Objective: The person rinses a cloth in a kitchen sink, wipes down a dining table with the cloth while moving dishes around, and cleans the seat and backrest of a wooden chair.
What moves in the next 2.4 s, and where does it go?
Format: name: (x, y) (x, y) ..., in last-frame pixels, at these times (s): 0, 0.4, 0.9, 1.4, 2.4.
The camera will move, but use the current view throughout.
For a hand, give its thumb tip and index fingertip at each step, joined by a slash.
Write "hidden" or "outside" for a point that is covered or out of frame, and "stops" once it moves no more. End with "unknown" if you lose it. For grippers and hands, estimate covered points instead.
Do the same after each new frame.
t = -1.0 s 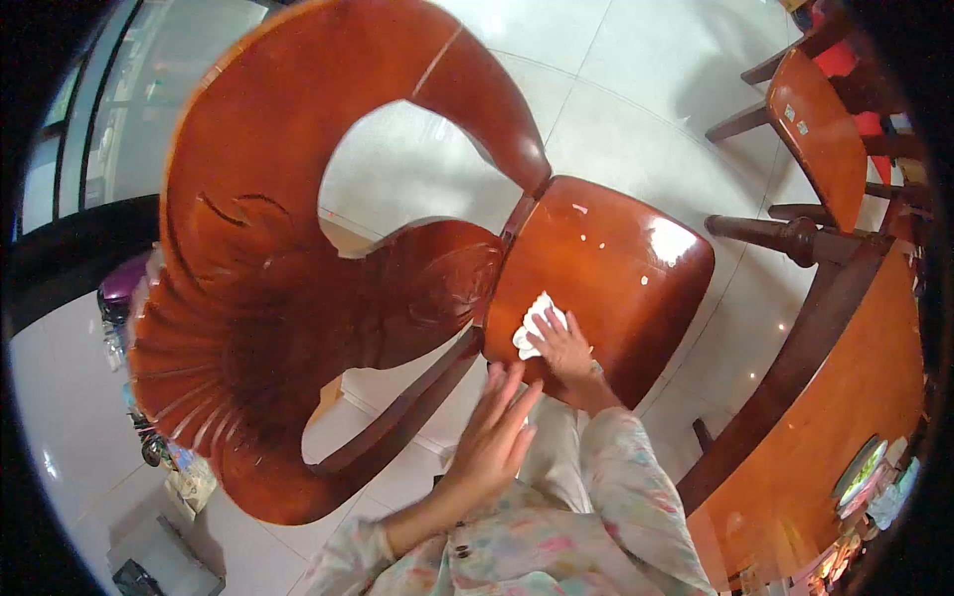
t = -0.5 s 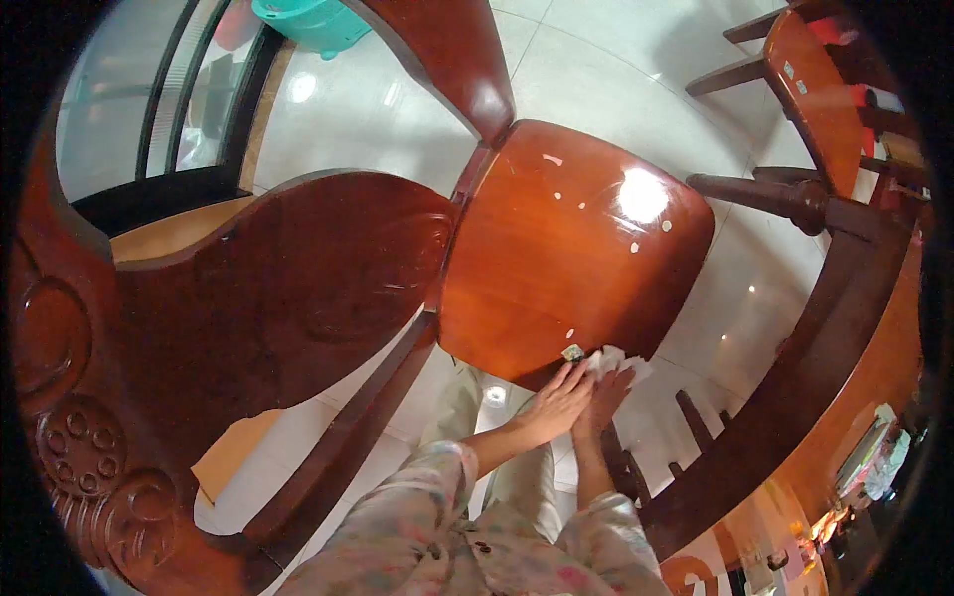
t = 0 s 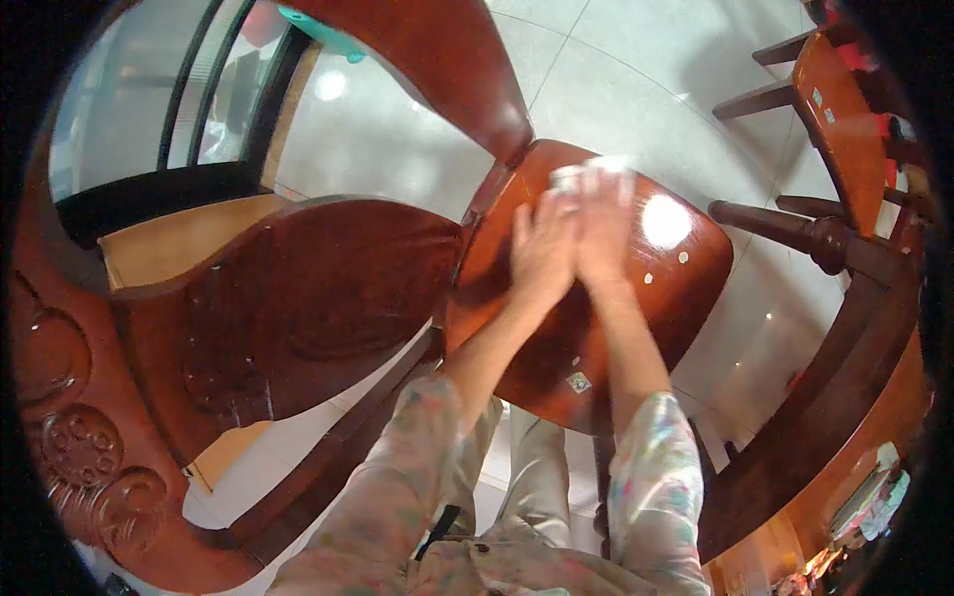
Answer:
white cloth: (590, 173) (587, 365) (499, 410) hidden (128, 80)
left hand: (572, 239)/(572, 211) (561, 412)/(566, 394) (380, 456)/(381, 432) (185, 409)/(184, 383) (126, 88)/(138, 80)
right hand: (577, 206)/(583, 174) (574, 389)/(575, 369) (489, 425)/(500, 396) unknown

